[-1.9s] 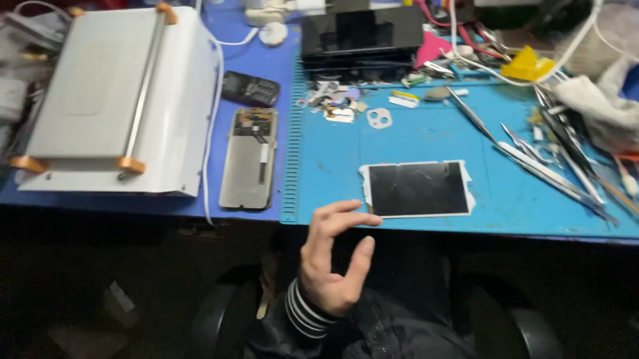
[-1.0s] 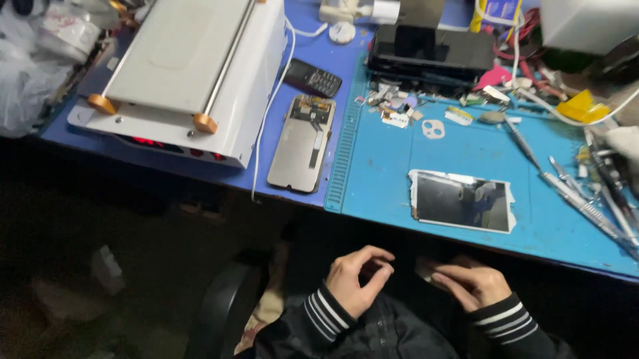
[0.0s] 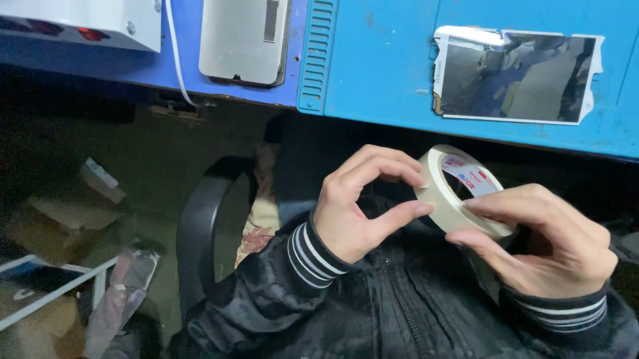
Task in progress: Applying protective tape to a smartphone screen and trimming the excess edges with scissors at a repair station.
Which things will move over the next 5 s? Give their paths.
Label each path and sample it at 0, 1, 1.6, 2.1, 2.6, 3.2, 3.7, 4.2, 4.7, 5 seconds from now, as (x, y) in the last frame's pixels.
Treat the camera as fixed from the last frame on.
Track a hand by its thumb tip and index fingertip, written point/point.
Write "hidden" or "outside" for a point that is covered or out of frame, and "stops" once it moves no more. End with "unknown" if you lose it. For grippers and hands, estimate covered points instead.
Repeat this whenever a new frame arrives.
roll of cream masking tape: (464, 194) hidden outside outside outside outside outside outside outside outside
left hand: (427, 211)/(417, 186) (446, 16)/outside (459, 14)/(447, 11) (454, 16)/(444, 13) (451, 18)/(441, 16) (452, 12)/(443, 9) (447, 11)/(436, 9) (451, 7)/(443, 4) outside (638, 43)/outside

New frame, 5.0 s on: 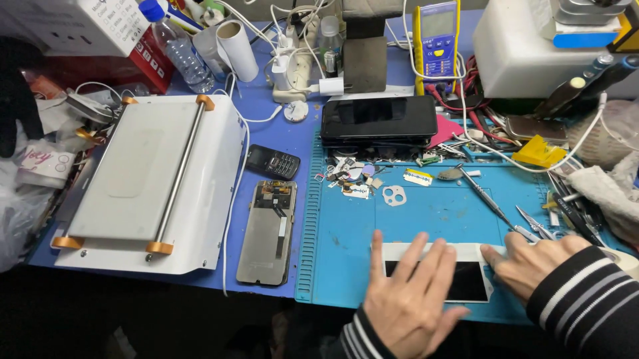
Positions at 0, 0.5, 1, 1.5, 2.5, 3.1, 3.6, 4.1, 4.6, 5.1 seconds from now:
roll of cream masking tape: (594, 257) (594, 262) (597, 259) hidden hidden hidden (557, 231) (559, 287) (519, 305) (498, 307)
left hand: (450, 293)/(443, 248) (435, 319)/(393, 249) (523, 329)/(465, 243) (526, 325)/(478, 240) (469, 226)/(473, 224) (473, 224)/(475, 227) (470, 220)/(472, 232) (463, 217)/(475, 175) (441, 309)/(444, 304) (428, 307)/(421, 310)
right hand: (509, 263)/(487, 243) (504, 262)/(486, 240) (503, 258)/(487, 233) (500, 252)/(501, 239) (511, 238)/(525, 234) (507, 228)/(517, 232) (496, 228)/(503, 229) (544, 300)/(513, 266) (475, 325)/(443, 281) (476, 345)/(458, 298)

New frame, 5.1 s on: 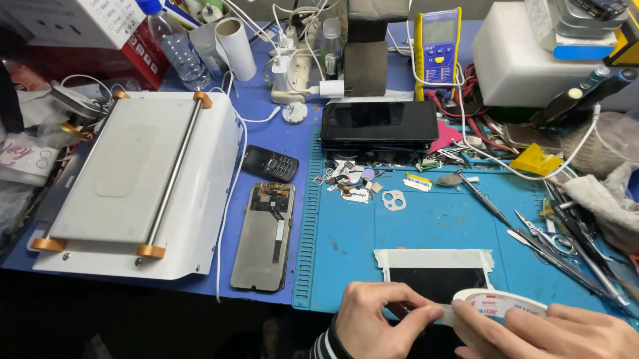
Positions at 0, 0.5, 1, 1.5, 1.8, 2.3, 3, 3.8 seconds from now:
roll of cream masking tape: (501, 315) (505, 312) (505, 304) (501, 303) (496, 307) (505, 317) (552, 298) (541, 299)
left hand: (435, 312)/(428, 315) (418, 308)/(418, 300) (429, 311)/(406, 249) (424, 303)/(419, 274) (428, 308)/(418, 307) (423, 330)/(417, 328) (362, 329)/(344, 334) (357, 341)/(362, 295)
right hand: (480, 355)/(462, 306) (480, 342)/(462, 300) (480, 341)/(461, 299) (472, 340)/(456, 304) (470, 341)/(456, 308) outside/(462, 318) (509, 335)/(498, 284) (516, 332)/(507, 276)

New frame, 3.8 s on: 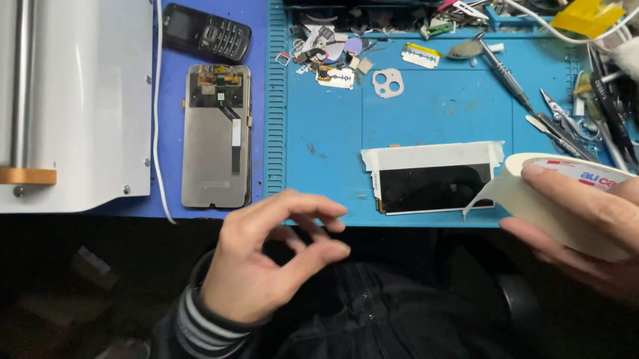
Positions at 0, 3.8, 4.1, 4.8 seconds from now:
roll of cream masking tape: (571, 199) (551, 191) stops
left hand: (346, 264)/(353, 211) (361, 199)/(356, 209) stops
right hand: (524, 232)/(535, 173) (521, 236)/(500, 202) (527, 219)/(498, 193) (530, 216)/(489, 194)

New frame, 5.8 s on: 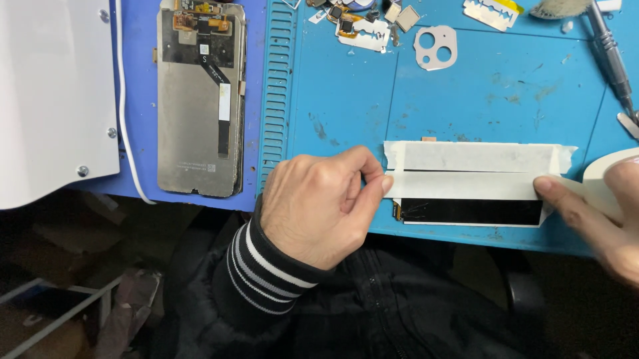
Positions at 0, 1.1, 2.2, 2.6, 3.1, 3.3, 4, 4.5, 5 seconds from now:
roll of cream masking tape: (616, 185) (621, 180) outside outside outside outside outside outside hidden
left hand: (379, 179)/(371, 190) (376, 177)/(359, 191) (614, 319)/(577, 170) (559, 292)/(563, 190) (544, 278)/(569, 211) (547, 281)/(578, 213) (518, 254)/(565, 168) (543, 226)/(578, 153) (540, 198)/(591, 157)
right hand: (569, 198)/(545, 173) (583, 199)/(536, 169) (564, 177)/(576, 114) (586, 171)/(600, 141) (604, 164)/(632, 159) (613, 160)/outside (612, 169)/outside (613, 160)/(638, 163) (601, 161)/outside

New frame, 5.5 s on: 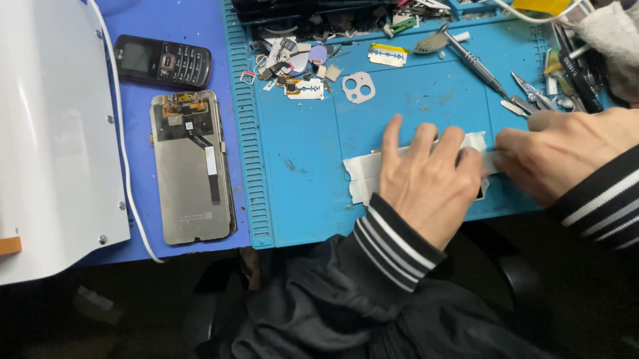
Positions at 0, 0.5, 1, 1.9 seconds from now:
roll of cream masking tape: hidden hidden (605, 138) (545, 199)
left hand: (487, 173)/(462, 159) (479, 153)/(487, 158) (481, 162)/(487, 162) (505, 229)/(489, 224)
right hand: (513, 155)/(524, 149) (528, 155)/(531, 160) (527, 168)/(521, 148) (535, 213)/(503, 192)

